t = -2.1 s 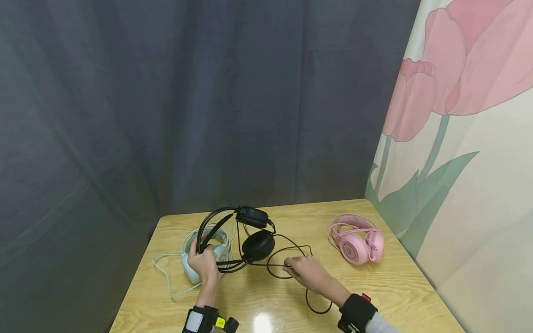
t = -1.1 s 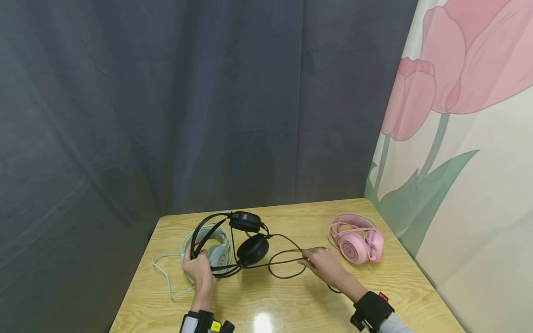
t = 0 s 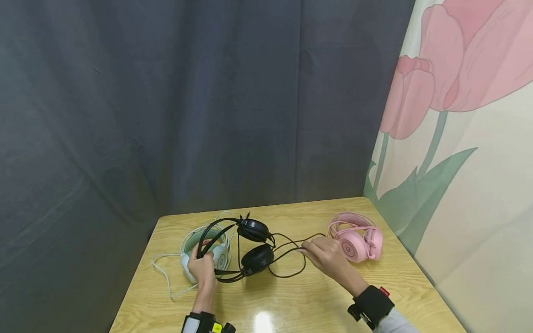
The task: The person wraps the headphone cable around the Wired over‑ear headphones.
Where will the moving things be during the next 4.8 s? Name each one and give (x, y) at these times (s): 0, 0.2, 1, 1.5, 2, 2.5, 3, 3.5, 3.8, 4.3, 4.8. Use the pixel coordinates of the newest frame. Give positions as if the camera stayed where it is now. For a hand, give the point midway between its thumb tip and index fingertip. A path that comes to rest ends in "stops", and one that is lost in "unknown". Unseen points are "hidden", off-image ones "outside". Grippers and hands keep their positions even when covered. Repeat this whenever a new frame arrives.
black wired over-ear headphones: (247, 250) (252, 255) (268, 281) (271, 286) (264, 286) (261, 281) (265, 281) (265, 274) (263, 264) (262, 257) (265, 254)
left hand: (216, 249) (222, 248) (244, 255) (244, 259) (230, 260) (227, 257) (230, 257) (229, 254) (226, 250) (227, 248) (231, 247)
right hand: (306, 249) (304, 247) (301, 254) (298, 251) (308, 252) (307, 258) (301, 245) (296, 267) (294, 272) (284, 290) (271, 290)

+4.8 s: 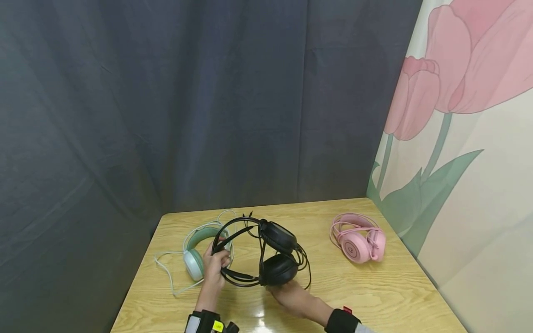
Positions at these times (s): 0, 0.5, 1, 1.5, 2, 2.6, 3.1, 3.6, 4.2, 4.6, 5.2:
black wired over-ear headphones: (268, 253) (268, 251) (257, 251) (254, 257) (255, 262) (264, 273) (270, 282) (271, 285) (273, 277) (272, 274) (272, 262)
left hand: (234, 247) (235, 245) (227, 247) (224, 251) (226, 252) (238, 254) (245, 258) (243, 259) (241, 256) (240, 255) (238, 246)
right hand: (274, 290) (271, 287) (277, 290) (292, 281) (298, 269) (297, 263) (292, 256) (295, 250) (298, 248) (299, 251) (300, 265)

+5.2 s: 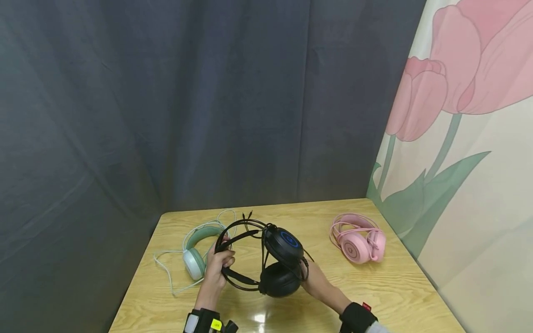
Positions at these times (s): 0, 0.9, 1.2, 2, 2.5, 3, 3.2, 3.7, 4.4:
black wired over-ear headphones: (272, 262) (269, 250) (269, 248) (262, 247) (261, 252) (258, 254) (259, 254) (255, 256) (268, 267)
left hand: (238, 246) (235, 243) (234, 243) (229, 246) (229, 249) (228, 250) (228, 250) (227, 250) (242, 251)
right hand: (300, 266) (291, 280) (284, 282) (278, 281) (289, 276) (302, 271) (303, 269) (309, 259) (299, 255)

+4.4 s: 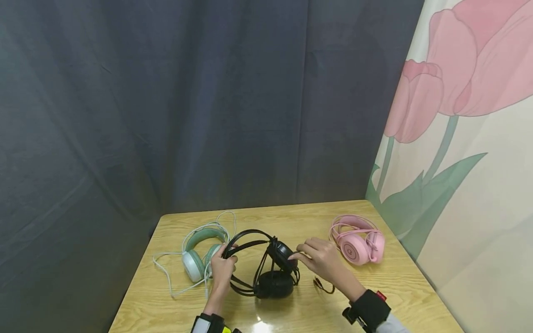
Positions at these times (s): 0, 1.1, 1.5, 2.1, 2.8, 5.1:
black wired over-ear headphones: (268, 268) (272, 283) (273, 284) (271, 283) (271, 283) (271, 254)
right hand: (299, 256) (304, 254) (311, 253) (310, 255) (315, 252) (283, 286)

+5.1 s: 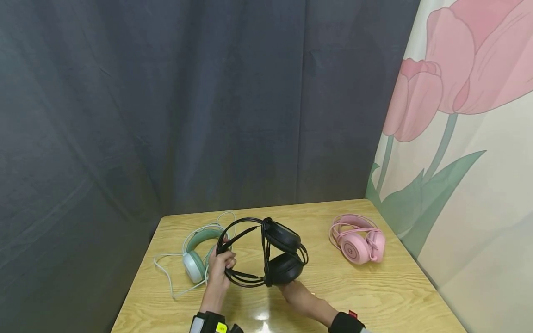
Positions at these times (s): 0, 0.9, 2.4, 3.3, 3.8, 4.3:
black wired over-ear headphones: (272, 253) (260, 253) (264, 265) (269, 260) (281, 237) (288, 232)
left hand: (238, 248) (229, 251) (238, 256) (238, 248) (265, 247) (258, 250)
right hand: (283, 286) (280, 291) (274, 296) (277, 281) (280, 249) (284, 241)

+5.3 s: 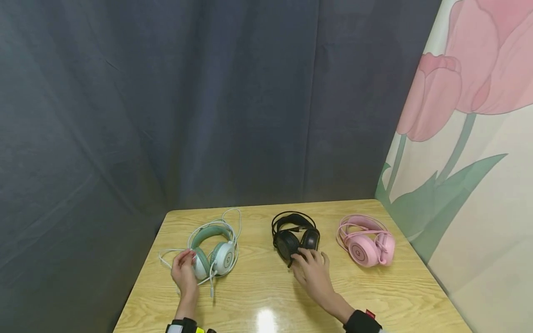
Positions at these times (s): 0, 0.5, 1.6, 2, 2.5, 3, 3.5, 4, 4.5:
mint green wired headphones: (212, 252) (212, 251) (217, 253) (215, 246) (230, 245) (240, 243) (250, 245) (257, 258) (269, 269)
left hand: (198, 251) (189, 253) (205, 250) (208, 246) (228, 246) (240, 249) (222, 244) (222, 241) (246, 245)
right hand: (299, 262) (305, 277) (307, 283) (294, 275) (257, 258) (252, 256) (265, 261) (277, 278) (294, 289)

